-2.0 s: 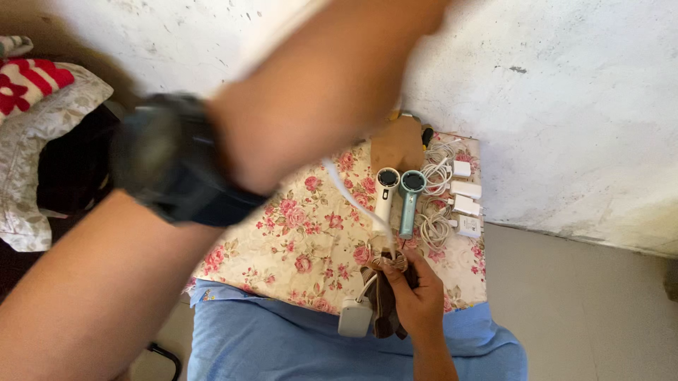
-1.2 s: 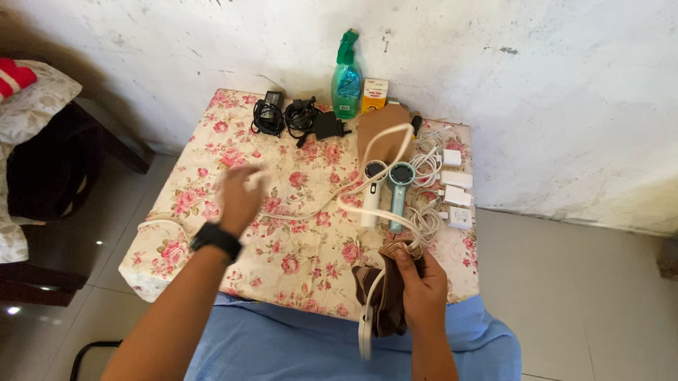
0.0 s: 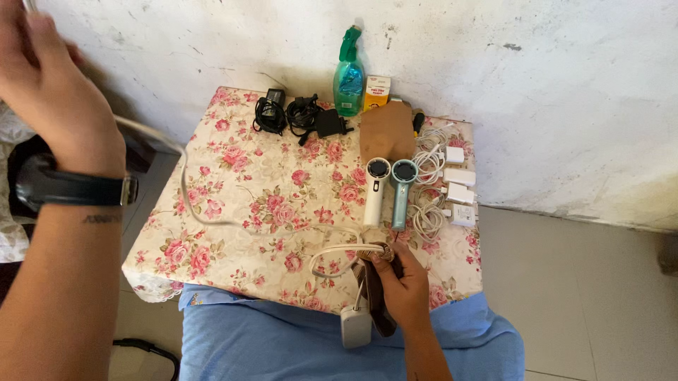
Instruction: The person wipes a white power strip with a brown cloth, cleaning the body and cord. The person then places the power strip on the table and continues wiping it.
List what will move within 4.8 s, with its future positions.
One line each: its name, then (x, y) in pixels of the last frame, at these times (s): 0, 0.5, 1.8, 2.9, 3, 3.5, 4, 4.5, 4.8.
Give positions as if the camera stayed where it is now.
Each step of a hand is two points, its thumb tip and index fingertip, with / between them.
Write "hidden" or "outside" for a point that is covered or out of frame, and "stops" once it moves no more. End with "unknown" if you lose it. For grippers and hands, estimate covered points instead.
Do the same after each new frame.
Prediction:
white power strip with cord: (356, 327) (355, 320) (350, 321) (346, 321) (346, 323) (350, 316) (365, 326) (318, 330) (310, 305)
brown plaid cloth: (376, 290) (379, 289) (383, 285) (376, 290) (377, 292) (383, 289) (392, 291) (382, 285) (382, 281)
left hand: (43, 33)/(49, 13) (117, 54)/(115, 33) (182, 198)/(179, 192) (256, 194)/(245, 180) (279, 201)/(261, 168) (361, 297)/(359, 273) (377, 351)/(371, 296) (322, 284)/(322, 258) (294, 259)/(317, 256)
right hand: (377, 256)/(375, 248) (377, 254)/(377, 246) (385, 246)/(380, 238) (381, 247)/(377, 239) (381, 250)/(376, 241) (400, 242)/(384, 245) (414, 241)/(397, 246) (424, 238)/(412, 229) (420, 240)/(417, 228)

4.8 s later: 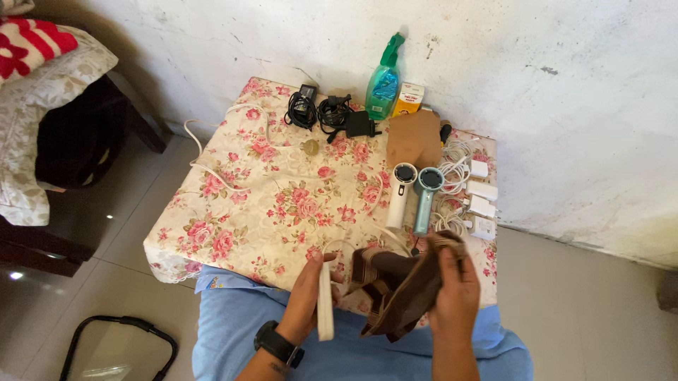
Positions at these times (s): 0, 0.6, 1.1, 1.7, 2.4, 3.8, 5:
white power strip with cord: (325, 303) (338, 298) (329, 284) (351, 277) (357, 290) (351, 293) (351, 295)
brown plaid cloth: (400, 287) (371, 273) (355, 292) (389, 293) (402, 250) (422, 261) (413, 263)
left hand: (316, 255)/(335, 254) (330, 247)/(352, 253) (328, 248)/(340, 238) (364, 273)/(364, 246) (373, 289)/(371, 274) (368, 289)/(367, 278) (367, 283)/(375, 267)
right hand: (444, 251)/(440, 239) (346, 291)/(346, 283) (351, 268)/(349, 263) (407, 247)/(395, 246) (445, 212)/(437, 208) (471, 231)/(459, 225) (442, 234)/(445, 232)

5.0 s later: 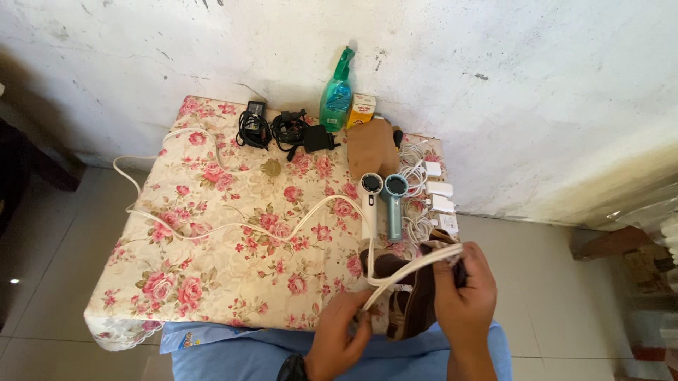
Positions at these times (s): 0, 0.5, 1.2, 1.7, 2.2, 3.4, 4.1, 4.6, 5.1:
white power strip with cord: (354, 330) (347, 360) (331, 346) (342, 347) (305, 319) (331, 314) (321, 312) (319, 311) (325, 318)
brown plaid cloth: (414, 288) (402, 298) (447, 294) (410, 298) (348, 305) (359, 319) (349, 314) (344, 318) (347, 332)
left hand: (367, 313)/(372, 296) (369, 306)/(382, 308) (344, 298)/(353, 303) (319, 282)/(336, 292) (259, 273)/(278, 268) (305, 271)/(330, 258) (308, 273)/(328, 271) (304, 273)/(322, 276) (318, 278)/(327, 275)
right hand: (437, 254)/(438, 251) (427, 254)/(419, 248) (510, 255)/(488, 247) (464, 257)/(447, 250) (305, 341)/(306, 316) (351, 312)/(330, 323) (333, 329)/(329, 321) (335, 323)/(329, 319) (339, 317)/(336, 300)

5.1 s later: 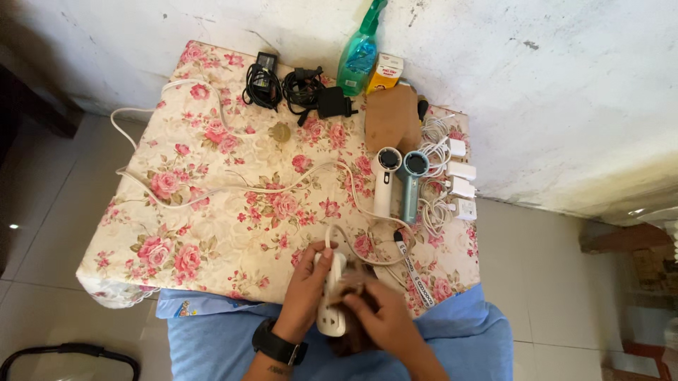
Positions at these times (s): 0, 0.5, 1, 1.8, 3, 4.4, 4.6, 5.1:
white power strip with cord: (332, 294) (338, 290) (326, 277) (336, 289) (320, 274) (334, 293) (334, 289) (330, 282)
brown plaid cloth: (356, 313) (360, 308) (358, 301) (364, 318) (357, 306) (350, 309) (351, 307) (341, 309)
left hand: (327, 252)/(337, 249) (316, 259)/(335, 244) (306, 249)/(329, 248) (322, 256)/(345, 255) (304, 243)/(335, 242) (326, 257)/(352, 257) (318, 254)/(346, 250) (309, 248)/(340, 245)
right hand: (348, 297)/(346, 279) (361, 308)/(354, 282) (342, 309)/(343, 284) (360, 277)/(358, 258) (335, 337)/(330, 317) (354, 289)/(347, 263) (345, 305)/(335, 281) (338, 307)/(328, 281)

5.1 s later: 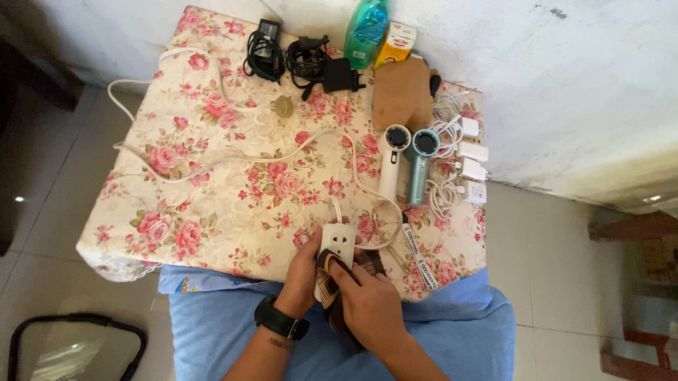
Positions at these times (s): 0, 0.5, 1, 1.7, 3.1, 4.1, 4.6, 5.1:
white power strip with cord: (335, 262) (334, 268) (338, 271) (329, 273) (339, 281) (325, 256) (336, 257) (340, 264)
brown plaid cloth: (345, 290) (348, 296) (350, 298) (359, 297) (366, 293) (350, 293) stops
left hand: (314, 227)/(346, 225) (322, 228)/(354, 230) (326, 232)/(358, 237) (321, 232)/(353, 240) (336, 237)/(361, 251) (306, 220)/(340, 217) (321, 224)/(352, 232) (327, 229)/(355, 235)
right hand: (343, 288)/(333, 261) (348, 301)/(331, 280) (350, 304)/(332, 285) (366, 289)/(350, 265) (378, 265)/(362, 240) (339, 317)/(321, 298) (343, 314)/(324, 291) (347, 301)/(331, 276)

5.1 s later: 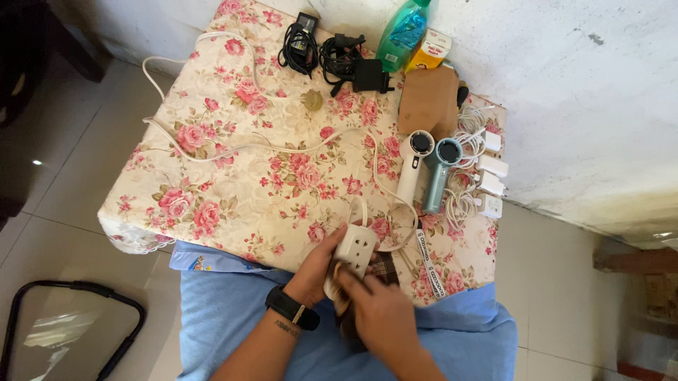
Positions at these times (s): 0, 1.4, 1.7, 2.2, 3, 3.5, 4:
white power strip with cord: (351, 260) (355, 266) (352, 272) (339, 262) (362, 303) (369, 309) (363, 299)
brown plaid cloth: (359, 288) (355, 290) (363, 292) (368, 296) (394, 303) (409, 292) (396, 303)
left hand: (341, 225)/(368, 233) (336, 224)/(377, 231) (348, 230)/(379, 230) (326, 221)/(354, 210) (385, 289)/(389, 245) (392, 295)/(393, 247) (364, 267)/(381, 243)
right hand: (355, 298)/(341, 271) (356, 295)/(341, 272) (362, 285)/(362, 259) (356, 293)/(343, 284) (393, 262)/(386, 265) (410, 236)/(399, 237) (400, 257)/(387, 253)

